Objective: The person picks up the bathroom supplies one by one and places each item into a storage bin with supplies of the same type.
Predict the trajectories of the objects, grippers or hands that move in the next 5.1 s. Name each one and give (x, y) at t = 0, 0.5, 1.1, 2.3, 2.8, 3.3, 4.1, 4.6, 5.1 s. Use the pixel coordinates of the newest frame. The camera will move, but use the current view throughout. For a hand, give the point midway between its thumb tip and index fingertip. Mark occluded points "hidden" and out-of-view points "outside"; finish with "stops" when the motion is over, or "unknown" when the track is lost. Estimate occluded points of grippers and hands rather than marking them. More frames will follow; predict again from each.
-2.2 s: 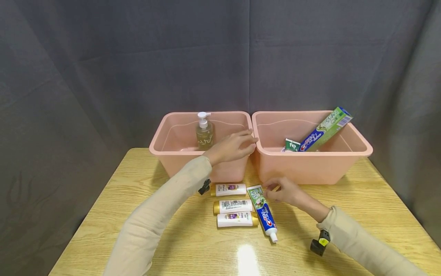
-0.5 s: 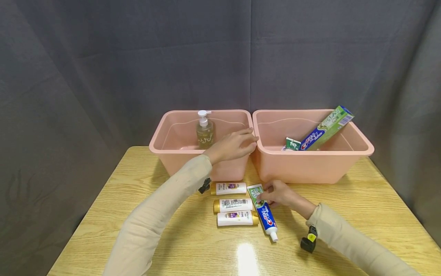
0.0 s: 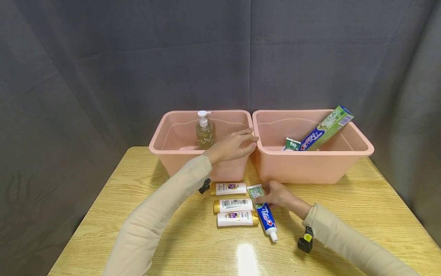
green and blue Crest toothpaste tube: (263, 211) (263, 210) (263, 211) (266, 208) (266, 208) (268, 207) (272, 202) (273, 198) (273, 195)
right hand: (258, 192) (258, 192) (256, 196) (260, 190) (258, 190) (258, 188) (263, 183) (266, 179) (267, 176)

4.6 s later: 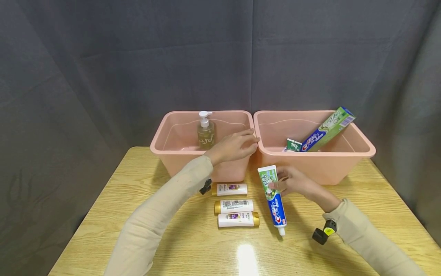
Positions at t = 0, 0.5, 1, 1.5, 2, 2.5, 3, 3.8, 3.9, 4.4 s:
green and blue Crest toothpaste tube: (274, 199) (274, 196) (276, 192) (278, 188) (279, 183) (281, 177) (282, 171) (285, 162) (286, 160) (289, 149)
right hand: (267, 180) (268, 176) (269, 174) (272, 169) (275, 164) (277, 159) (279, 152) (284, 144) (286, 142) (290, 133)

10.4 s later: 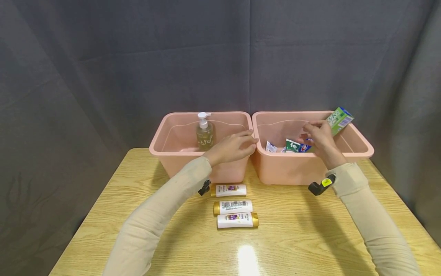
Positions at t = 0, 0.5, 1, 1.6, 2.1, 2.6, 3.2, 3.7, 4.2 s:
right hand: (301, 125) (299, 125) (297, 121) (297, 120) (295, 119) (291, 118) (283, 122) (276, 124) (269, 128)

